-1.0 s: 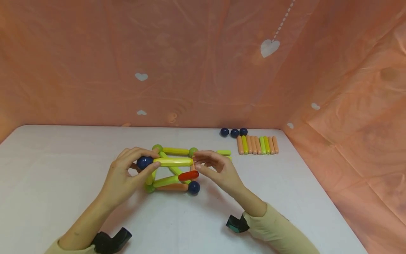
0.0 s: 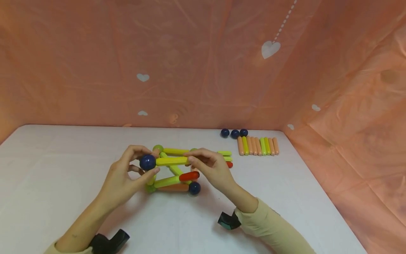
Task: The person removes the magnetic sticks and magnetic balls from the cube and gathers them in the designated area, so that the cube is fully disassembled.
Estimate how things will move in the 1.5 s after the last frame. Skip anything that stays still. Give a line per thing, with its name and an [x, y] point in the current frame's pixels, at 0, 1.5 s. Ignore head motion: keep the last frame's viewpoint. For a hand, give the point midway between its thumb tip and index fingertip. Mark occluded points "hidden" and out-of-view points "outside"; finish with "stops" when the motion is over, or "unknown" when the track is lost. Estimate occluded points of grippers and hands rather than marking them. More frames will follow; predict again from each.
long yellow magnetic stick: [174, 162] [196, 151]
right hand: [184, 159] [201, 153]

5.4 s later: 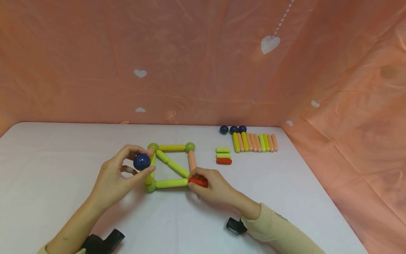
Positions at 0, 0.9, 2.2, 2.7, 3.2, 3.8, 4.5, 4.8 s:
short red magnetic stick: [199, 182] [224, 168] stops
long lime-green magnetic stick: [172, 183] [173, 183] [173, 183] [174, 182] [182, 177] [234, 149] [263, 141] [275, 140]
right hand: [187, 184] [219, 169] [179, 185] [179, 181] [189, 175] [240, 152] [266, 147] [277, 143]

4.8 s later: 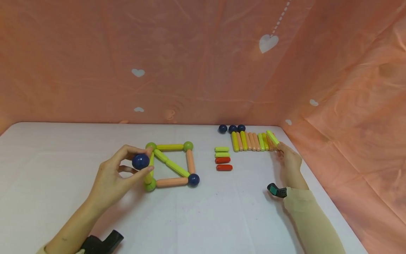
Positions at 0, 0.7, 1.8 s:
right hand: [276, 143] [281, 146] [243, 147]

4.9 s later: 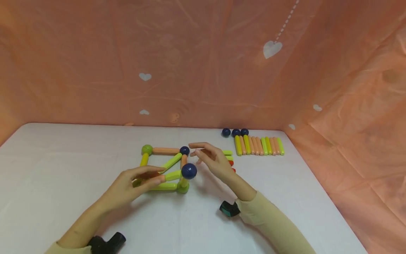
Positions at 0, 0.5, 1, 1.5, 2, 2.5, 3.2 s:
dark blue magnetic ball: [189, 171] [189, 170] [194, 164] [193, 165] [190, 166] [198, 159] [214, 139]
left hand: [160, 176] [162, 178] [162, 178] [162, 178] [170, 173] stops
right hand: [188, 150] [181, 175] [184, 168] [183, 168] [180, 169] [188, 161] [209, 137]

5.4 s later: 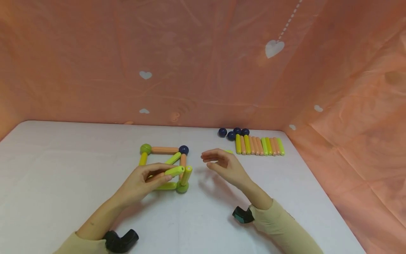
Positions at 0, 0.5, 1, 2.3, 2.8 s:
long yellow magnetic stick: [187, 176] [187, 176] [185, 176] [218, 150] [239, 145]
right hand: [202, 159] [183, 180] [180, 180] [214, 157] [237, 149]

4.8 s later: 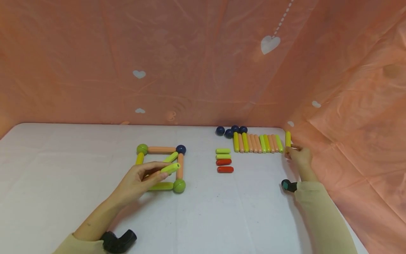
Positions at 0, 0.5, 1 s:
right hand: [286, 147] [286, 148] [258, 142]

